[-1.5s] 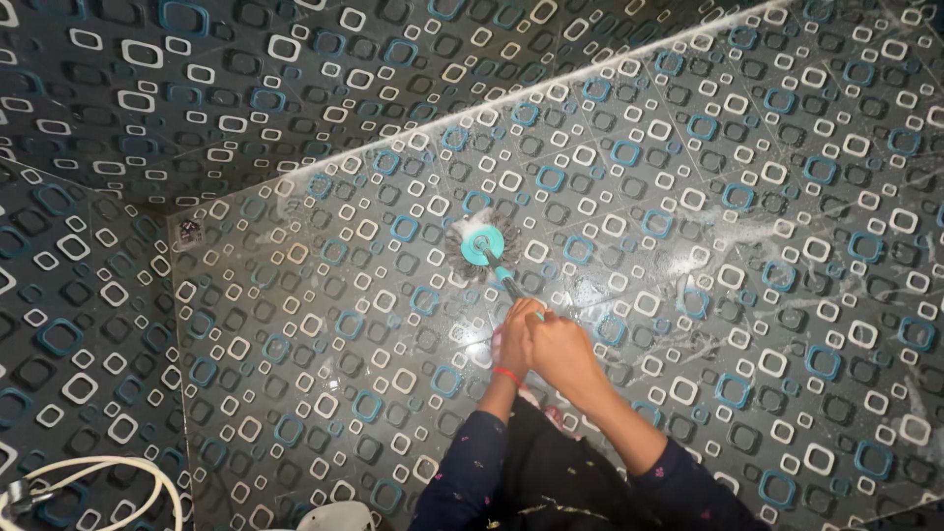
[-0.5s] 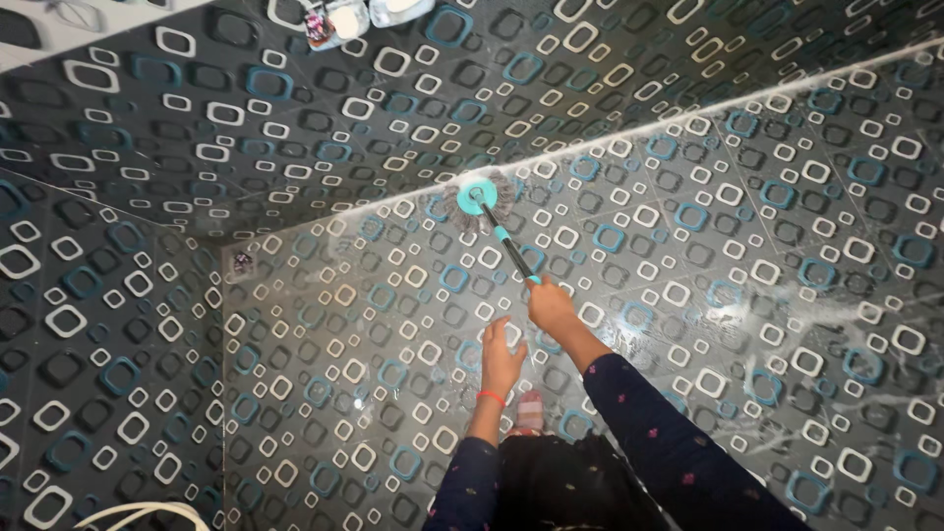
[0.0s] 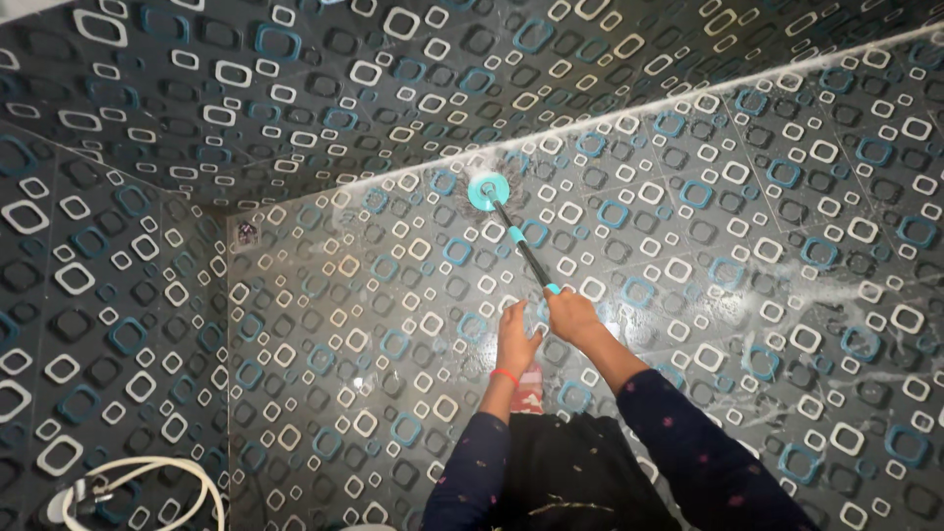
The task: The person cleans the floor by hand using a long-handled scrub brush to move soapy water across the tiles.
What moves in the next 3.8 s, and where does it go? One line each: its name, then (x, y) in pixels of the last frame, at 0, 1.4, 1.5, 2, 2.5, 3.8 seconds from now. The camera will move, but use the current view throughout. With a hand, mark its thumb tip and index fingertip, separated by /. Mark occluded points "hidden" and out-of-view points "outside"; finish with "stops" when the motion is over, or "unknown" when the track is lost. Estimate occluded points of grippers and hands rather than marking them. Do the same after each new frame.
long-handled turquoise scrub brush: (516, 235) (497, 274) (489, 252) (465, 210) (483, 300) (438, 338)
left hand: (541, 333)/(526, 301) (534, 361)/(521, 337) (526, 357)/(505, 330) (490, 340)/(473, 322) (526, 389)/(505, 361) (472, 406)/(460, 378)
right hand: (555, 314)/(548, 292) (524, 358)/(524, 358) (516, 328)/(513, 325) (499, 281)/(489, 263) (529, 385)/(520, 375) (452, 435)/(454, 433)

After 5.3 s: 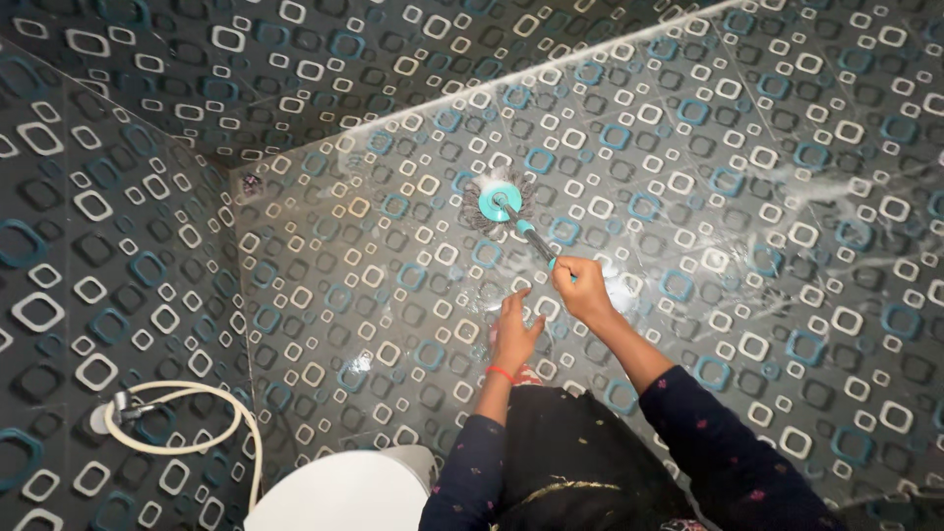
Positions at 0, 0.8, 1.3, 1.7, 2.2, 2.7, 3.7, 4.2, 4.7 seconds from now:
long-handled turquoise scrub brush: (524, 227) (556, 244) (541, 123) (525, 74) (576, 102) (703, 196) (695, 117) (679, 22) (657, 59)
left hand: (543, 320)/(526, 289) (577, 310)/(576, 291) (559, 235)/(541, 211) (539, 224)/(520, 206) (584, 241)/(569, 222) (714, 289)/(693, 245) (711, 191)/(692, 162) (686, 150)/(663, 130) (675, 187)/(655, 172)
right hand: (560, 268)/(563, 284) (575, 327)/(575, 329) (570, 184)/(572, 190) (551, 119)/(553, 126) (607, 137)/(608, 150) (735, 247)/(736, 260) (736, 169)/(734, 175) (688, 73)/(685, 79) (705, 114)/(694, 104)

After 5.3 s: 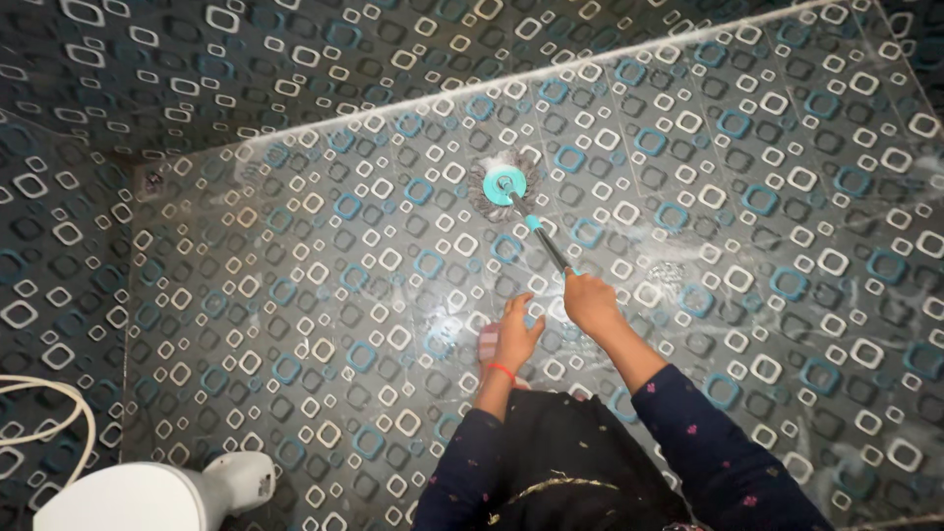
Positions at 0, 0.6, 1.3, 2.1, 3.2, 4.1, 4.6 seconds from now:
long-handled turquoise scrub brush: (533, 223) (555, 251) (534, 118) (565, 119) (687, 218) (644, 73) (655, 85)
left hand: (543, 319)/(532, 293) (571, 311)/(570, 292) (548, 233)/(531, 209) (558, 239)/(545, 219) (680, 275)/(687, 262) (637, 179)/(623, 154) (640, 185)/(630, 162)
right hand: (574, 285)/(573, 273) (550, 322)/(558, 327) (524, 187)/(537, 196) (613, 183)/(602, 169) (705, 274)/(711, 282) (663, 154)/(658, 140) (692, 154)/(686, 146)

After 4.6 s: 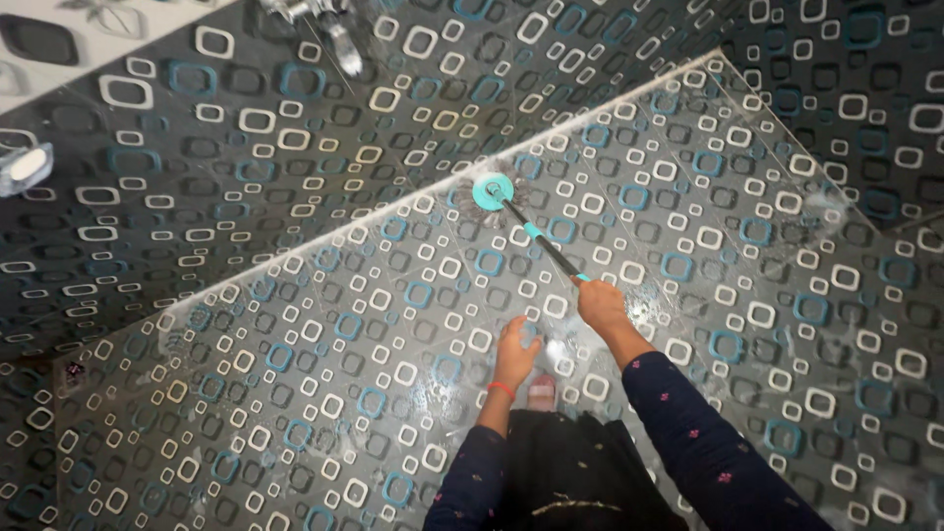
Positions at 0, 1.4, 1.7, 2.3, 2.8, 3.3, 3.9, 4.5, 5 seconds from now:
long-handled turquoise scrub brush: (531, 230) (609, 260) (597, 192) (585, 161) (595, 217) (573, 272) (582, 219) (606, 108) (620, 128)
left hand: (538, 339)/(524, 316) (629, 333)/(623, 304) (603, 296)/(592, 263) (566, 258)/(560, 233) (589, 308)/(590, 275) (575, 330)/(582, 329) (581, 285)/(585, 278) (548, 212)/(551, 183) (555, 215)/(561, 194)
right hand: (582, 291)/(576, 281) (621, 323)/(628, 333) (596, 260)/(605, 267) (602, 241)/(610, 231) (613, 304)/(625, 297) (552, 327)/(568, 322) (549, 273)/(553, 285) (563, 172)/(568, 179) (617, 198)/(625, 199)

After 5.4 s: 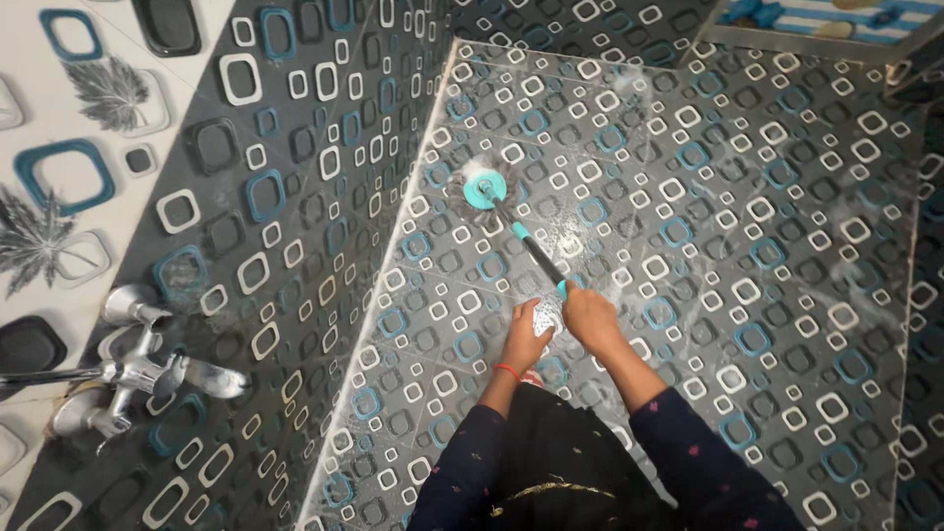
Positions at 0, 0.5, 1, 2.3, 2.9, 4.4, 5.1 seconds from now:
long-handled turquoise scrub brush: (519, 230) (537, 290) (518, 216) (504, 92) (498, 203) (512, 51) (436, 45)
left hand: (552, 328)/(537, 296) (559, 354)/(566, 333) (535, 288)/(537, 264) (460, 235)/(457, 219) (498, 256)/(506, 272) (505, 110)/(501, 118) (441, 104)/(442, 114)
right hand: (571, 301)/(572, 290) (542, 362)/(549, 350) (513, 297)/(522, 303) (524, 151)/(527, 157) (475, 283)/(493, 260) (465, 123)/(497, 122) (406, 112)/(439, 94)

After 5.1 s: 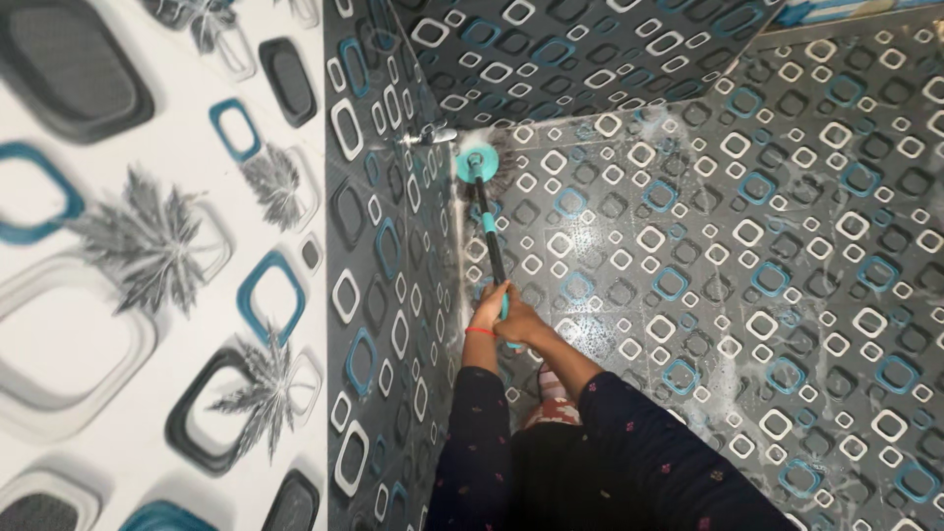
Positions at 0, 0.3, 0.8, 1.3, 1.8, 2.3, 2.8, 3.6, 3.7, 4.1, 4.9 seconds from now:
long-handled turquoise scrub brush: (488, 223) (494, 250) (528, 368) (519, 431) (488, 336) (478, 245) (495, 287) (515, 444) (515, 436) (495, 359) (479, 251)
left hand: (511, 278)/(511, 282) (519, 301)/(512, 297) (556, 411)/(542, 393) (544, 525)/(533, 510) (496, 422)/(489, 409) (490, 312)/(483, 304) (510, 352)/(504, 346) (529, 519)/(530, 511) (531, 502)/(530, 495) (505, 423)/(501, 418) (488, 321)/(482, 313)
right hand: (496, 330)/(516, 283) (511, 362)/(524, 308) (567, 508)/(568, 437) outside/(568, 500) (566, 454)/(553, 429) (579, 407)/(571, 386) (590, 435)/(580, 411) outside outside (554, 528)/(545, 491) (560, 424)/(557, 404)

